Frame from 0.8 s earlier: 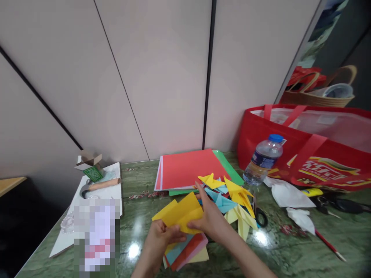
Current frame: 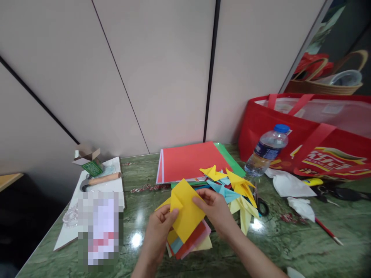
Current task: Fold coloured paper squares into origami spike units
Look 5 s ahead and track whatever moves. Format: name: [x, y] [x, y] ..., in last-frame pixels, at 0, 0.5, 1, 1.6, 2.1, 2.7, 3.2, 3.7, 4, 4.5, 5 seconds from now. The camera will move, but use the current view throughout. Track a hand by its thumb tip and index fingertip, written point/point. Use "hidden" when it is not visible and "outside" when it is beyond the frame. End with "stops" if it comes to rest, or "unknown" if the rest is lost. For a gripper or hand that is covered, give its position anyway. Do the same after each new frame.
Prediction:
yellow paper square: [185, 208] [185, 219] [183, 221] [184, 224] [185, 228] [185, 228] [186, 229] [186, 231] [186, 231] [189, 232] [190, 235]
left hand: [180, 208]/[182, 203] [181, 211]/[185, 210] [180, 212]/[185, 211] [183, 213]/[186, 214] [184, 214]/[187, 216] [184, 215]/[187, 215] [187, 217]/[186, 220] [190, 220]/[187, 224] [191, 219]/[187, 224] [194, 222]/[189, 227] [194, 223]/[189, 226]
right hand: [191, 197]/[191, 197] [192, 200]/[185, 194] [186, 209]/[187, 206] [186, 215]/[187, 206] [187, 219]/[185, 209] [187, 218]/[185, 209] [187, 218]/[185, 210] [188, 219]/[185, 211] [187, 218]/[186, 207] [187, 206]/[187, 209] [188, 208]/[188, 207]

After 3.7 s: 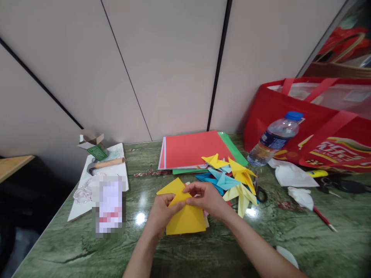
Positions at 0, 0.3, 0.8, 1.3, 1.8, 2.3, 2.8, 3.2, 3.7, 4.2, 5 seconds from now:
yellow paper square: [185, 212] [185, 211] [188, 212] [188, 215] [188, 215] [189, 217] [188, 216] [189, 216] [190, 217] [191, 218] [189, 215]
left hand: [189, 202]/[186, 205] [190, 201]/[186, 206] [192, 204]/[188, 208] [192, 205]/[188, 207] [190, 203]/[188, 207] [191, 205]/[189, 207] [192, 204]/[184, 209] [193, 204]/[177, 211] [193, 204]/[176, 210] [193, 204]/[180, 211] [189, 200]/[183, 206]
right hand: [187, 202]/[184, 194] [186, 200]/[185, 191] [186, 190]/[187, 192] [187, 192]/[188, 191] [189, 200]/[184, 197] [189, 202]/[184, 198] [188, 200]/[184, 197] [186, 190]/[189, 197] [186, 190]/[190, 199] [185, 191]/[188, 198] [187, 193]/[190, 199]

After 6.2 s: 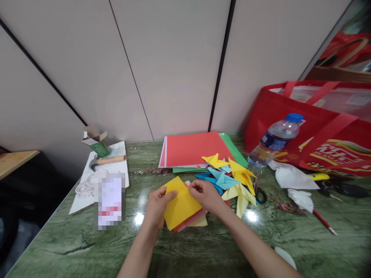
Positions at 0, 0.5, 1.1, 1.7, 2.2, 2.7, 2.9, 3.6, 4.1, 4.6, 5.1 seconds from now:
yellow paper square: [181, 204] [181, 203] [181, 199] [181, 189] [183, 180] [184, 178] [186, 178] [190, 178] [189, 176] [187, 176] [187, 174]
left hand: [180, 191]/[177, 192] [179, 192]/[177, 191] [179, 190]/[179, 187] [176, 190]/[177, 182] [175, 191]/[177, 184] [169, 190]/[171, 183] [173, 192]/[176, 185] [176, 196]/[182, 190] [178, 194]/[182, 188] [181, 196]/[182, 191] [178, 192]/[180, 187]
right hand: [191, 190]/[191, 195] [192, 189]/[189, 191] [187, 186]/[187, 188] [191, 186]/[184, 187] [190, 188]/[184, 189] [192, 189]/[193, 172] [192, 197]/[190, 177] [197, 196]/[195, 190] [193, 192]/[195, 192] [192, 189]/[196, 192] [190, 184]/[195, 186]

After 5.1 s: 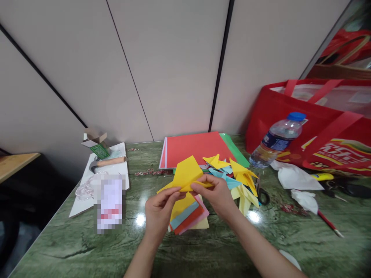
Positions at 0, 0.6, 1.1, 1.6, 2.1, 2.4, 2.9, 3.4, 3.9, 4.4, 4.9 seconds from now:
left hand: [179, 194]/[180, 189] [178, 194]/[174, 188] [176, 193]/[175, 192] [177, 193]/[173, 188] [177, 192]/[174, 190] [178, 192]/[174, 190] [178, 192]/[175, 192] [180, 194]/[176, 194] [178, 193]/[175, 194] [179, 192]/[171, 187] [184, 194]/[183, 188]
right hand: [191, 186]/[196, 188] [191, 189]/[193, 190] [190, 187]/[194, 190] [190, 187]/[194, 190] [190, 186]/[195, 190] [189, 187]/[193, 191] [190, 186]/[193, 190] [190, 185]/[193, 187] [190, 184]/[193, 186] [190, 184]/[197, 170] [191, 183]/[197, 169]

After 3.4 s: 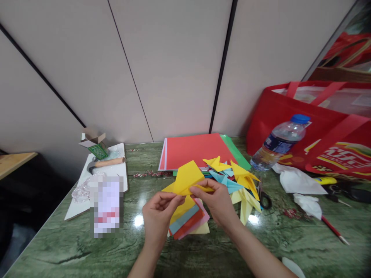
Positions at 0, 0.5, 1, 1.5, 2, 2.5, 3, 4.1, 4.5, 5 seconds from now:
yellow paper square: [189, 179] [189, 179] [189, 181] [191, 181] [191, 180] [188, 186] [186, 188] [181, 187] [180, 186] [190, 187]
left hand: [181, 197]/[176, 198] [178, 197]/[175, 198] [179, 196]/[171, 190] [184, 198]/[184, 191] [182, 195]/[184, 196] [188, 204]/[183, 200] [189, 204]/[185, 199] [185, 200]/[182, 197] [185, 200]/[181, 196] [188, 200]/[188, 196]
right hand: [191, 188]/[194, 191] [190, 188]/[194, 190] [191, 187]/[198, 172] [192, 187]/[198, 172] [192, 187]/[197, 173] [189, 195]/[192, 178] [190, 192]/[188, 184] [201, 186]/[204, 174] [200, 185]/[205, 169] [191, 195]/[191, 187]

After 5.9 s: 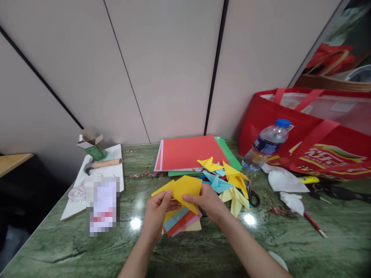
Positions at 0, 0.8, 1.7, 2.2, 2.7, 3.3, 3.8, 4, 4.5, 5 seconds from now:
yellow paper square: [185, 192] [184, 215] [179, 213] [180, 213] [178, 214] [176, 213] [177, 215] [177, 215] stops
left hand: [174, 192]/[178, 196] [178, 196]/[176, 209] [177, 199]/[179, 203] [180, 200]/[179, 204] [180, 200]/[179, 206] [177, 194]/[174, 210] [179, 198]/[178, 211] [180, 200]/[178, 211] [179, 199]/[177, 211] [180, 200]/[181, 208]
right hand: [183, 196]/[182, 188] [182, 195]/[179, 192] [179, 196]/[174, 197] [179, 194]/[180, 205] [177, 198]/[176, 194] [178, 202]/[177, 196] [179, 202]/[178, 197] [179, 203]/[178, 198] [178, 206]/[177, 199] [179, 206]/[177, 198]

